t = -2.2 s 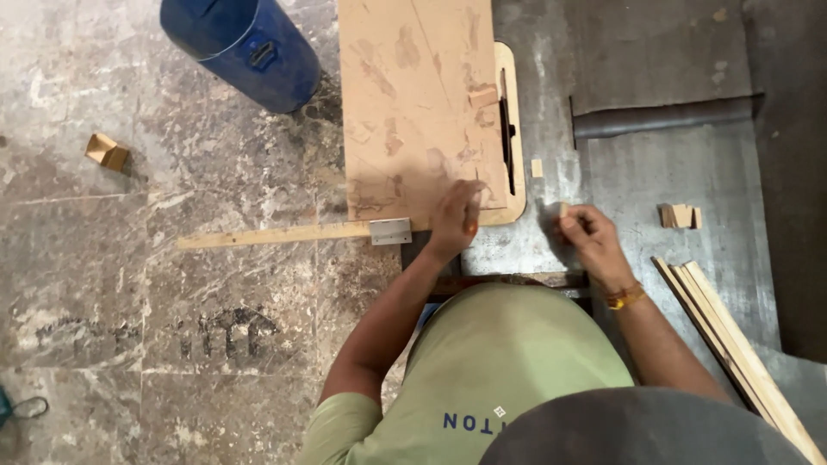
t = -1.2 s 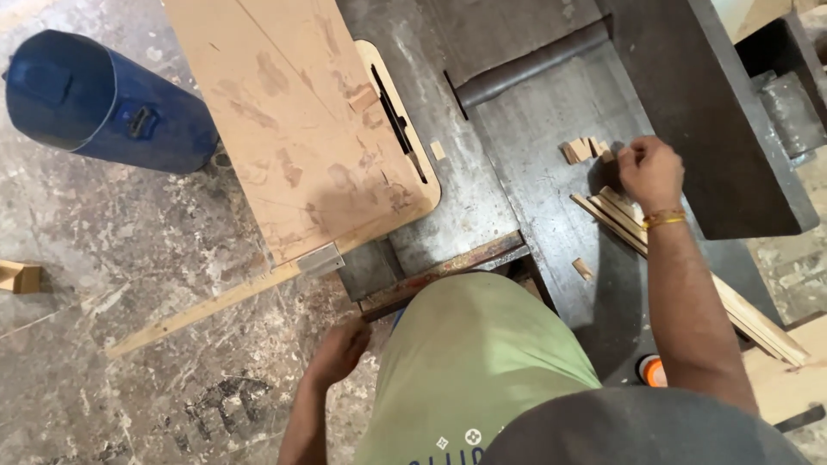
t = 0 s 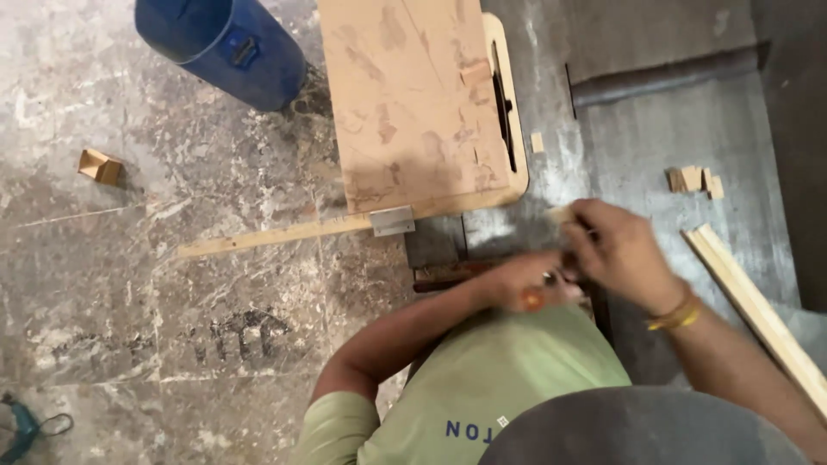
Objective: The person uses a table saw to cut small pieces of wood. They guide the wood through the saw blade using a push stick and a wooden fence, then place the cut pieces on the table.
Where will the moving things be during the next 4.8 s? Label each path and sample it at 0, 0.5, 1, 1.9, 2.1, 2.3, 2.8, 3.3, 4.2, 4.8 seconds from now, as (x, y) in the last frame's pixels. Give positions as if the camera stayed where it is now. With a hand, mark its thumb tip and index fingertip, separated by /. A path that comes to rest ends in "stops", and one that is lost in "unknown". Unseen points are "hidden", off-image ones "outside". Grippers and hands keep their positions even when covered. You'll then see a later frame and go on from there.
thin wooden strip: (571, 245) (457, 234) (408, 202) (411, 214) (414, 203) (409, 187) stops
orange-handled push tool: (534, 296) (472, 283) (372, 229) hidden hidden hidden hidden hidden hidden hidden
left hand: (567, 288)/(570, 274) (471, 272)/(496, 247) (375, 217)/(390, 215) (480, 231)/(464, 205) (479, 218)/(466, 194) (477, 203)/(460, 182) (471, 203)/(462, 177) stops
right hand: (570, 227)/(575, 212) (489, 243)/(486, 214) (523, 216)/(523, 203) (588, 181)/(596, 162) (583, 213)/(587, 191) (593, 209)/(598, 188) (575, 207)/(579, 187) (515, 174)/(512, 163) (516, 173)/(516, 164) (532, 161)/(529, 153)

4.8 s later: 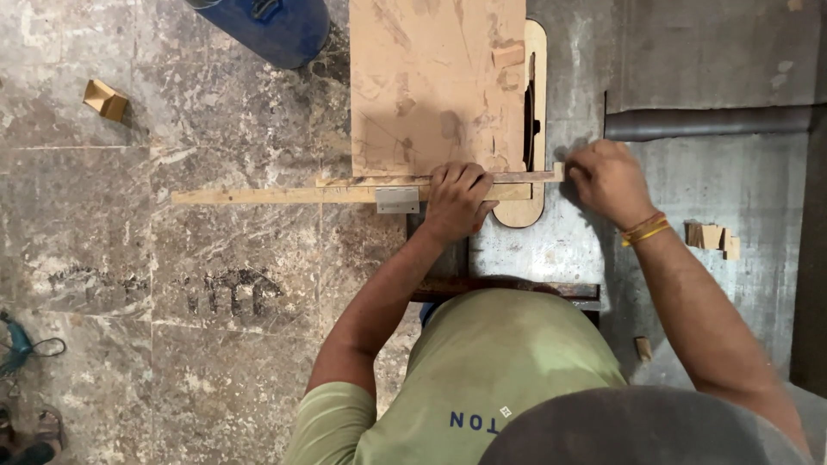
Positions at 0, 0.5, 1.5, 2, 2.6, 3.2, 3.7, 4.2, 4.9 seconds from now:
wooden saw sled with long fence: (438, 90) (437, 89) (436, 83) (435, 82) (434, 68) (428, 47) (456, 78) (447, 82) (447, 79)
thin wooden strip: (433, 178) (430, 176) (429, 172) (427, 172) (421, 171) (420, 195) (438, 189) (439, 189) (446, 183)
small cut wood piece: hidden hidden hidden hidden (544, 168) (752, 226) hidden hidden (748, 254)
left hand: (495, 206)/(489, 178) (494, 202)/(488, 176) (493, 198)/(490, 169) (492, 195)/(490, 169) (490, 197)/(489, 172) (494, 211)/(493, 185) (491, 215)/(493, 184) (503, 214)/(502, 187) (501, 205)/(513, 176)
right hand: (570, 172)/(568, 163) (553, 179)/(549, 167) (548, 175)/(544, 163) (544, 170)/(541, 162) (552, 172)/(557, 168) (740, 235)/(756, 232) (766, 240)/(790, 237) (682, 221)/(697, 203) (646, 244)/(657, 223)

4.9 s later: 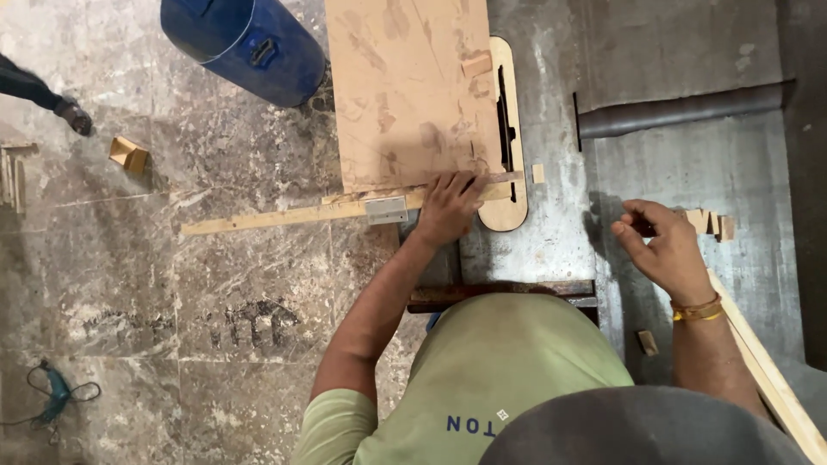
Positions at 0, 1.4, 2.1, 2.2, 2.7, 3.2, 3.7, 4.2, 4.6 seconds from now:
right hand: (617, 228)/(626, 206) (577, 229)/(583, 207) (559, 211)/(564, 189) (558, 207)/(562, 186) (567, 218)/(569, 198) (531, 181)/(529, 170) (521, 173)/(519, 166) (524, 172)/(522, 165) (544, 170)/(547, 161)

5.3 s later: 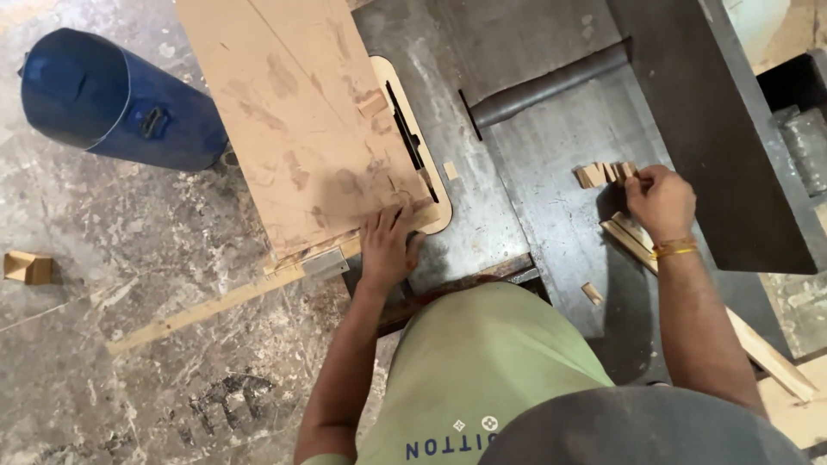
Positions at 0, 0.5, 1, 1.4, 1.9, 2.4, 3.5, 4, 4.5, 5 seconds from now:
wooden saw sled with long fence: (300, 123) (325, 134) (312, 152) (310, 149) (309, 148) (311, 150) (309, 153) (305, 141) (291, 142) (307, 131)
thin wooden strip: (349, 236) (356, 229) (348, 232) (360, 224) (361, 223) (358, 222) (354, 220) (346, 222) (340, 230) (357, 230)
small cut wood piece: (633, 171) hidden hidden hidden (635, 193) stops
small cut wood piece: hidden hidden hidden hidden hidden hidden hidden (436, 188) (597, 179) (636, 178)
left hand: (420, 235)/(407, 203) (406, 237)/(390, 211) (406, 232)/(390, 207) (404, 230)/(394, 204) (409, 227)/(395, 203) (408, 226)/(394, 203) (407, 221)/(392, 200) (407, 222)/(396, 201) (401, 228)/(390, 205) (413, 234)/(404, 207)
right hand: (630, 177)/(639, 177) (631, 170)/(639, 165) (572, 190)/(580, 178) (559, 200)/(565, 183) (509, 212)/(510, 191) (460, 184)/(457, 169) (438, 186)/(435, 181) (445, 189)/(442, 184) (596, 193)/(601, 190) (638, 182)/(649, 179)

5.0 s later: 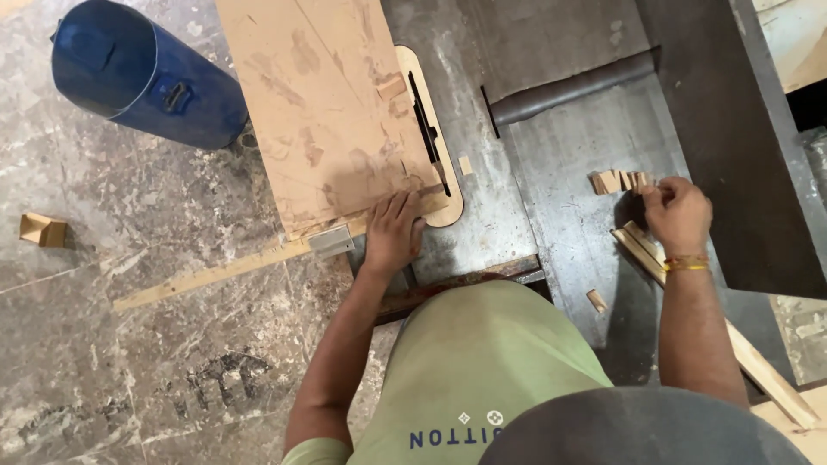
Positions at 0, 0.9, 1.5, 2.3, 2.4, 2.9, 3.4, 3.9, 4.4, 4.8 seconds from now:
wooden saw sled with long fence: (323, 110) (338, 129) stops
thin wooden strip: (364, 213) (370, 217) (379, 206) (382, 204) stops
small cut wood piece: (651, 182) hidden hidden hidden hidden hidden hidden hidden (644, 204) (644, 204)
right hand: (653, 186)/(665, 185) (639, 174)/(649, 166) (629, 188)/(636, 175) (611, 190)/(619, 179) (608, 191)/(616, 180) (583, 196)/(591, 181) (573, 200)/(580, 184) (566, 202)/(572, 185) (542, 195)/(546, 175) (545, 199)/(548, 180)

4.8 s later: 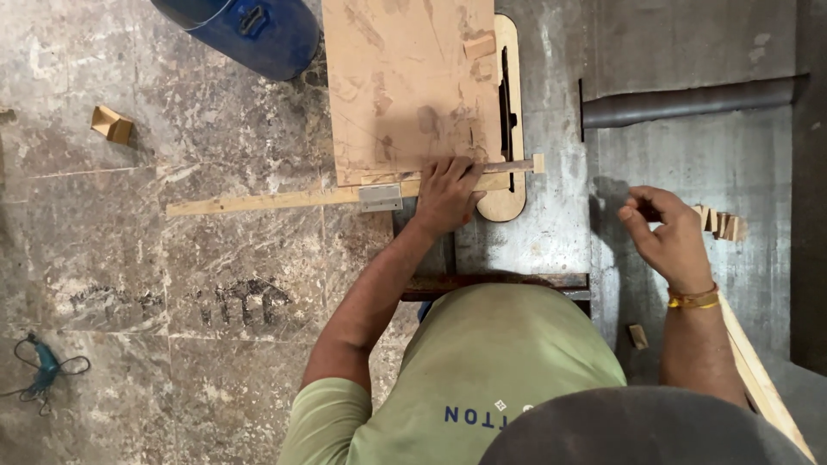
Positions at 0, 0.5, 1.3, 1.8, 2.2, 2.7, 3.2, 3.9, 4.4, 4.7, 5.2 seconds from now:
wooden saw sled with long fence: (415, 85) (413, 90) (412, 88) (406, 67) (405, 30) (436, 42) (445, 47) (467, 33) (482, 23) (491, 17) (492, 17)
thin wooden strip: (447, 171) (440, 172) (440, 171) (422, 171) (434, 176) (455, 188) (461, 183) (499, 175) (526, 170) (542, 167) (502, 167)
small cut wood piece: hidden hidden hidden (540, 171) (727, 235) (768, 214) hidden hidden hidden hidden hidden
left hand: (482, 196)/(481, 166) (484, 196)/(479, 165) (486, 193)/(482, 161) (481, 192)/(477, 164) (484, 190)/(481, 165) (504, 213)/(504, 179) (496, 207)/(494, 180) unknown
right hand: (622, 210)/(631, 190) (534, 178)/(532, 163) (529, 166)/(527, 159) (553, 176)/(555, 167) (719, 241)/(731, 242) (752, 215)/(770, 216) (782, 210)/(802, 207) (695, 212)/(712, 200) (650, 219)/(655, 199) (599, 249)/(597, 230) (560, 274)/(550, 257)

